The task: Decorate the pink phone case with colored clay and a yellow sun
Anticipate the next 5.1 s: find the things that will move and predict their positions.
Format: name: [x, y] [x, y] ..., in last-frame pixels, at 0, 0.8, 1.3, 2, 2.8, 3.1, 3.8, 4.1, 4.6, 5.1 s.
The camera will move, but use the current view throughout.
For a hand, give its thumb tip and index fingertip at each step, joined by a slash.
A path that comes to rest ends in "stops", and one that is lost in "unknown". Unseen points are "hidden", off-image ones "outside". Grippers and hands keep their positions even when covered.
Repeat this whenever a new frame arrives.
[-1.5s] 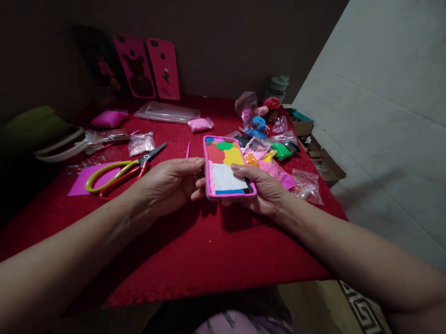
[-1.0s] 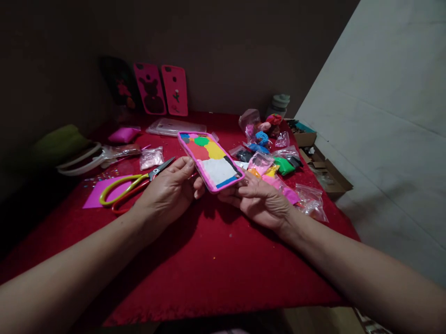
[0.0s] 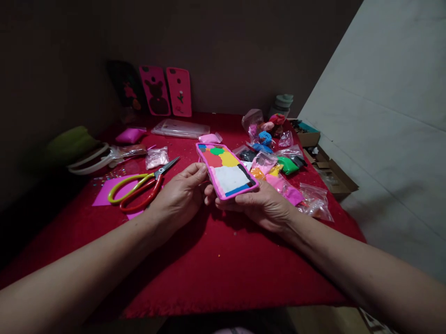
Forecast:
pink phone case with colored clay: [226, 170] [228, 176] [228, 176] [227, 178] [226, 178] [227, 178] [232, 175] [224, 176] [219, 173] [216, 169]
left hand: [213, 166]/[210, 176] [223, 197]/[227, 199] [227, 200]/[234, 203] [225, 198]/[227, 207] [221, 198]/[220, 201] [221, 200]/[223, 204] [195, 168]/[201, 170] [197, 162]/[206, 164] [195, 154]/[204, 151] [194, 151]/[202, 147]
right hand: [232, 201]/[219, 180] [237, 202]/[226, 184] [236, 202]/[225, 182] [236, 206]/[223, 185] [235, 206]/[222, 184] [235, 206]/[223, 184] [236, 204]/[227, 179] [233, 217]/[220, 184] [224, 224]/[217, 198] [225, 218]/[218, 196]

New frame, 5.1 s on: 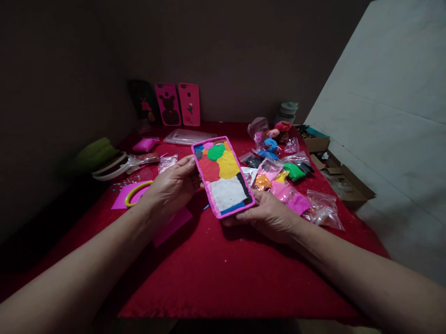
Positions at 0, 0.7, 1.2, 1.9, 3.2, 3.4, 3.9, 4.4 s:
pink phone case with colored clay: [222, 175] [223, 166] [230, 209] [234, 224] [235, 186] [234, 186] [235, 187] [232, 184]
left hand: [202, 159]/[210, 156] [196, 159]/[206, 147] [211, 168]/[218, 188] [229, 200]/[242, 203] [224, 177]/[225, 179] [223, 178]/[222, 181] [222, 179]/[227, 178] [219, 177]/[222, 176]
right hand: [231, 223]/[225, 202] [257, 182]/[255, 165] [275, 186]/[263, 175] [262, 186]/[249, 180] [249, 179]/[241, 170] [249, 179]/[242, 170] [249, 180]/[244, 169] [252, 180]/[248, 172]

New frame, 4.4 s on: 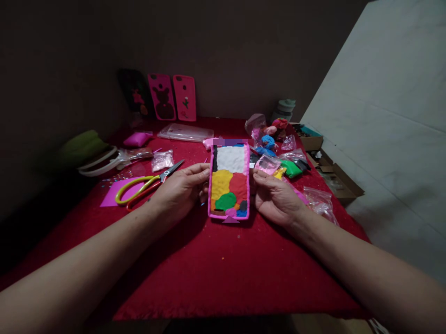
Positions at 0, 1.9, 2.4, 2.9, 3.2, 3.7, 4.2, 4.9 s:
pink phone case with colored clay: [230, 180] [219, 173] [215, 169] [211, 166] [211, 165] [221, 170] stops
left hand: [216, 173]/[220, 171] [205, 164]/[213, 161] [203, 161]/[211, 158] [199, 158]/[203, 156] [201, 159]/[202, 158] [207, 165]/[206, 165] stops

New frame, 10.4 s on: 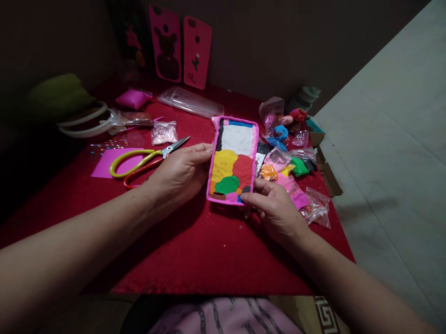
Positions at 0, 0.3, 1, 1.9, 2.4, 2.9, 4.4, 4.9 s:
left hand: [222, 151]/[233, 150] [222, 151]/[233, 151] [221, 151]/[227, 152] [220, 152]/[223, 154] [221, 153]/[227, 151] [221, 154]/[224, 154] [223, 153]/[229, 151] [224, 152]/[232, 149]
right hand: [237, 196]/[236, 193] [236, 197]/[236, 194] [233, 198]/[234, 193] [234, 195]/[233, 191] [237, 190]/[233, 176] [228, 181]/[228, 171] unknown

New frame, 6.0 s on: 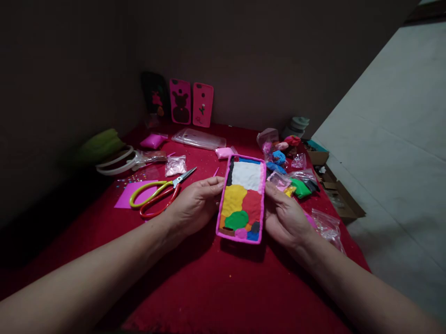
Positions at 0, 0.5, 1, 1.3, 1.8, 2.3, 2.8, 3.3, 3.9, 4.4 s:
pink phone case with colored clay: [242, 198] [247, 208] [248, 214] [248, 210] [244, 214] [243, 218] [242, 218] [245, 217] stops
left hand: [231, 186]/[233, 187] [226, 181]/[233, 184] [229, 183]/[231, 188] [226, 181]/[225, 185] [230, 182]/[226, 192] [229, 188]/[224, 195] [228, 189]/[226, 193] [227, 186]/[225, 192] [231, 184]/[230, 190] [228, 187]/[234, 189]
right hand: [261, 181]/[257, 180] [259, 188]/[253, 184] [259, 193]/[246, 186] [262, 190]/[255, 181] [264, 194]/[258, 182] [262, 201]/[259, 193] [263, 202]/[260, 196] [265, 196]/[260, 190] [261, 191]/[248, 184] [256, 195]/[241, 187]

